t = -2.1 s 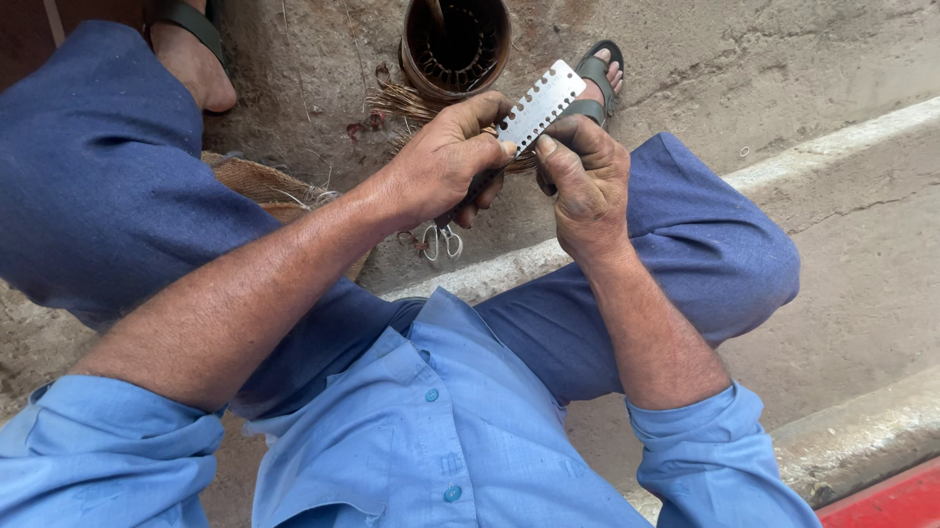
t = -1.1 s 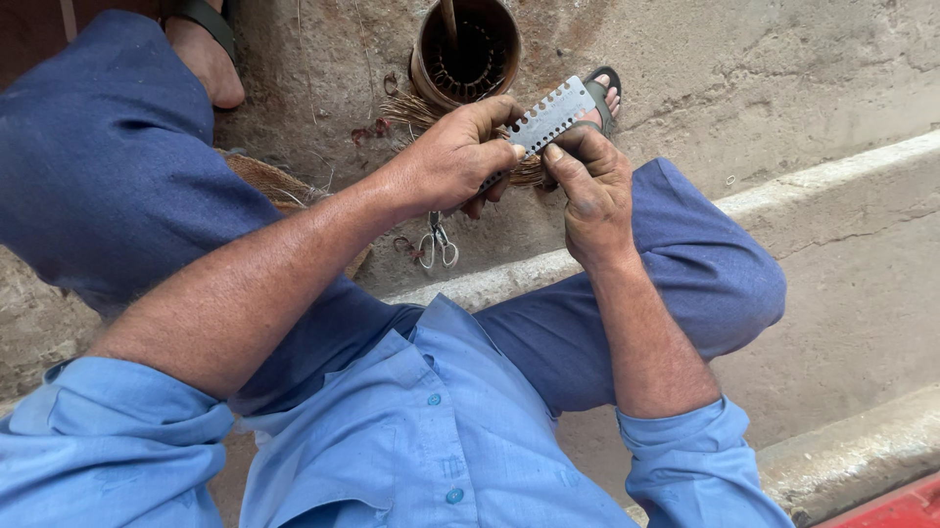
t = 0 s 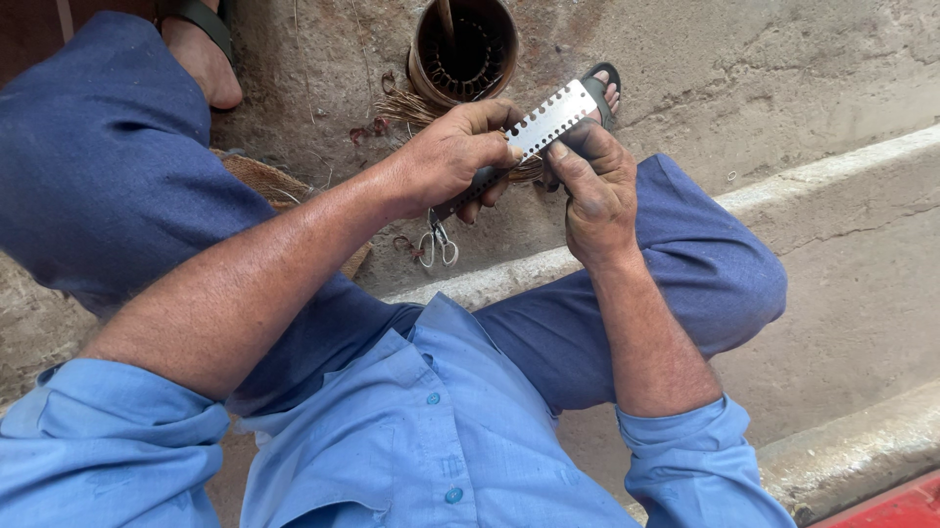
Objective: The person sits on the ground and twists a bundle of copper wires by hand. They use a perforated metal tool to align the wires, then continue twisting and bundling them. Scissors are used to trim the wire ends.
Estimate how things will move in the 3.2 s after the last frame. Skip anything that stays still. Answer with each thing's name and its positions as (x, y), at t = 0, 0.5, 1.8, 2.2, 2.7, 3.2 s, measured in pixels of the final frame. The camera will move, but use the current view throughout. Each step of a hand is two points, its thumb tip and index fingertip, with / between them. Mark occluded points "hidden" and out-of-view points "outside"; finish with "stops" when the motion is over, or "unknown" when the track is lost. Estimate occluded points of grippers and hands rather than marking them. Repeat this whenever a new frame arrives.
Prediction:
notched metal wire gauge: (536, 132) (534, 133) (532, 160) (528, 164) (539, 144) (534, 152)
left hand: (515, 147)/(533, 138) (516, 147)/(537, 137) (516, 171)/(542, 159) (508, 175)/(532, 158) (517, 154)/(536, 130) (514, 161)/(539, 138)
right hand: (559, 148)/(545, 143) (557, 152)/(545, 150) (555, 169)/(548, 170) (548, 173)/(541, 173) (567, 157)/(555, 159) (565, 160)/(550, 149)

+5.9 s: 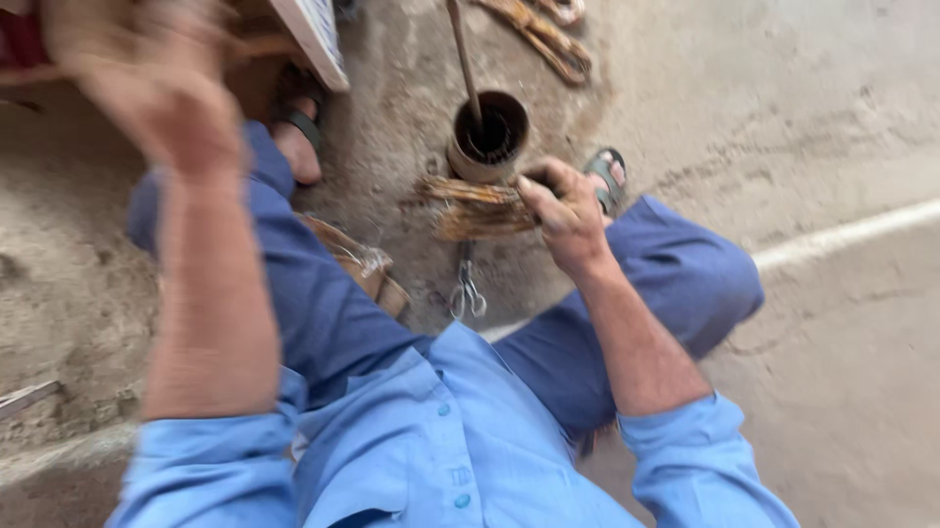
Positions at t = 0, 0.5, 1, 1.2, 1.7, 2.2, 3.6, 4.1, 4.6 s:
copper wire bundle: (477, 207) (463, 196) (458, 209) (465, 210) (457, 191) (440, 188) (412, 203) (416, 208) (414, 215)
right hand: (523, 183)/(517, 183) (505, 205)/(496, 200) (517, 186)/(498, 177) (509, 200)/(507, 170) (494, 217)/(490, 179) (478, 228)/(479, 196) (477, 235)/(473, 217) (462, 257)/(453, 246) (453, 297)/(441, 283)

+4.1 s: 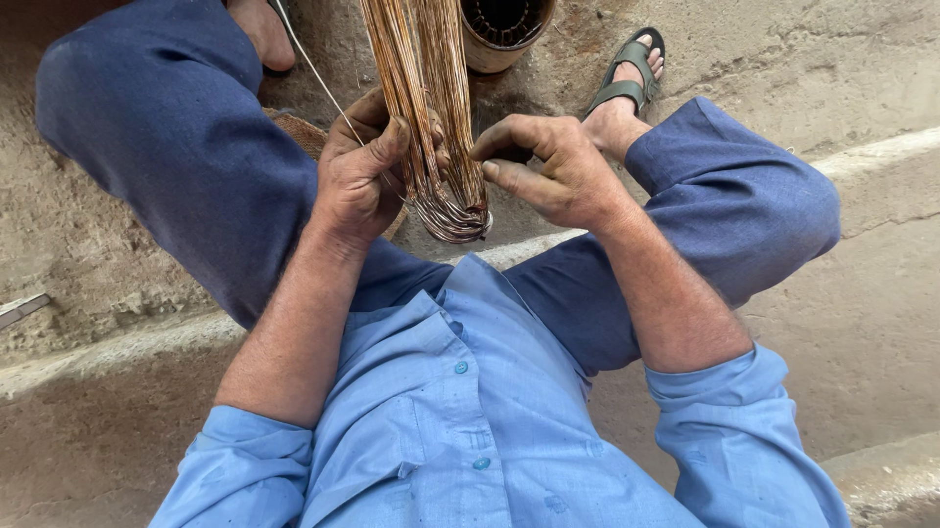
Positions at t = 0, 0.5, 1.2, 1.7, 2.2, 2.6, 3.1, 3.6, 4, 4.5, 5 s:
copper wire bundle: (432, 103) (429, 113) (424, 113) (441, 133) (453, 146) (449, 148) (448, 141) (459, 122) (459, 137) (442, 140) (459, 132)
left hand: (399, 122)/(416, 84) (396, 118)/(414, 88) (411, 114)/(421, 95) (393, 113)/(430, 103) (379, 108)/(421, 81) (381, 105)/(424, 87) (389, 105)/(433, 96) (428, 120)/(457, 118) (435, 123)/(459, 125) (403, 111)/(435, 109) (454, 125)/(470, 122)
right hand: (487, 168)/(475, 154) (476, 218)/(461, 201) (480, 195)/(482, 184) (489, 128)/(502, 103) (492, 138)/(531, 63) (484, 143)/(516, 84) (494, 113)/(542, 60) (468, 114)/(477, 114) (462, 108)/(468, 114) (461, 150)/(462, 126) (472, 111)/(481, 121)

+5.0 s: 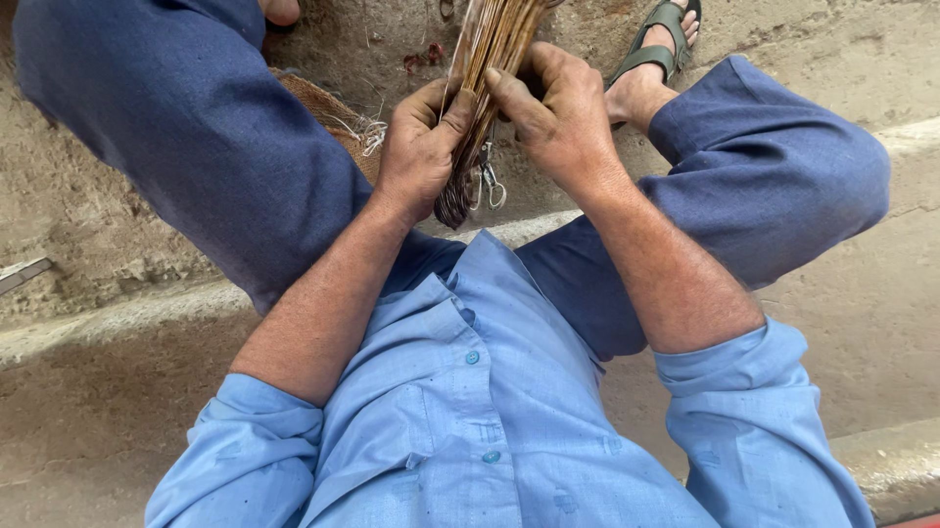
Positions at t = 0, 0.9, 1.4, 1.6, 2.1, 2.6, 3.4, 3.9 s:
copper wire bundle: (477, 95) (559, 76) (711, 29) (670, 34) (616, 25) outside outside outside
copper wire bundle: hidden (418, 74) (389, 73) (402, 66) (404, 34) (417, 78) stops
left hand: (473, 87)/(490, 85) (415, 14)/(427, 42) (423, 43)/(414, 43) (429, 48)/(407, 33) (493, 16)/outside outside outside outside
right hand: (493, 72)/(502, 84) (594, 38)/(567, 49) outside outside outside outside outside outside

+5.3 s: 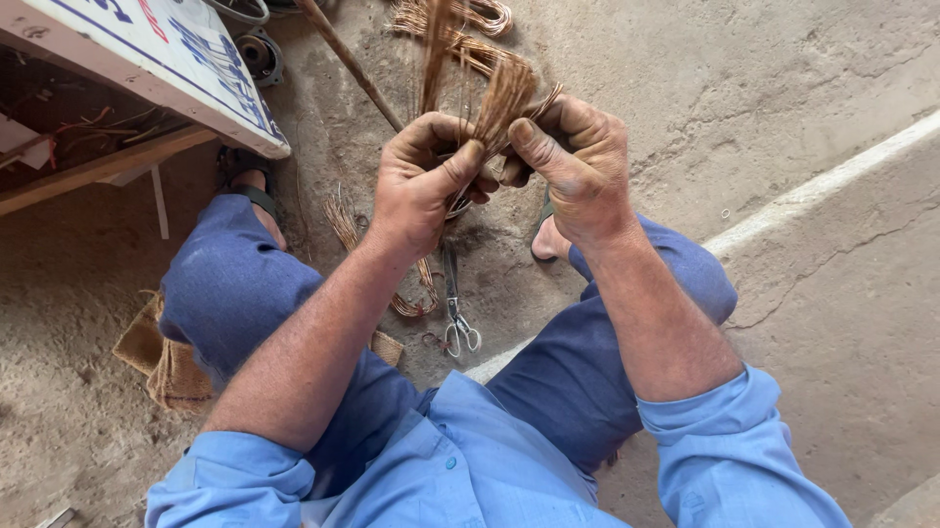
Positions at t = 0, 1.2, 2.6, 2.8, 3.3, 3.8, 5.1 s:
copper wire bundle: (482, 135) (443, 146) (438, 145) (441, 147) (442, 146) (442, 147) (470, 160)
left hand: (469, 141)/(467, 135) (454, 141)/(453, 133) (452, 134)/(452, 129) (462, 142)/(455, 131) (461, 142)/(456, 132) (467, 146)/(459, 138) (483, 175)/(482, 153)
right hand: (520, 128)/(511, 123) (482, 156)/(529, 75) (489, 152)/(517, 136) (489, 156)/(526, 92) (482, 154)/(524, 79) (485, 152)/(528, 90) (481, 163)/(511, 75)

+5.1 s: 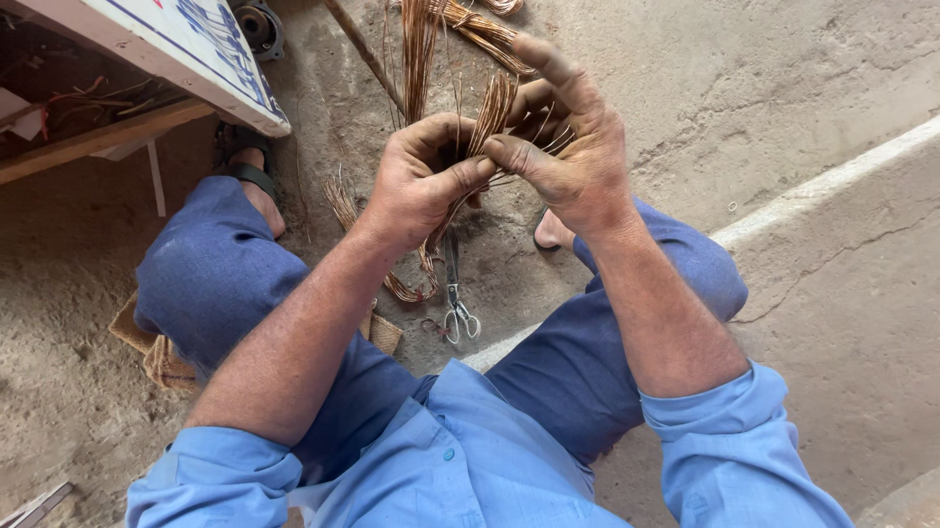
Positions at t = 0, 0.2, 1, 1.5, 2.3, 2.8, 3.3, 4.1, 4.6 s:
copper wire bundle: (476, 144) (474, 142) (467, 137) (467, 137) (461, 133) (464, 132) (464, 131) (467, 127) (462, 124)
left hand: (488, 159)/(488, 136) (484, 158)/(484, 136) (476, 147)/(474, 129) (473, 147)/(471, 130) (470, 139)/(470, 133) (471, 141)/(470, 132) (463, 132)/(468, 132) (469, 132)/(475, 135) (462, 126)/(470, 131)
right hand: (486, 147)/(522, 55) (485, 144)/(520, 77) (495, 143)/(512, 81) (492, 145)/(513, 87) (493, 142)/(532, 132) (493, 144)/(529, 140) (496, 143)/(511, 96) (505, 145)/(512, 88) (509, 145)/(531, 135)

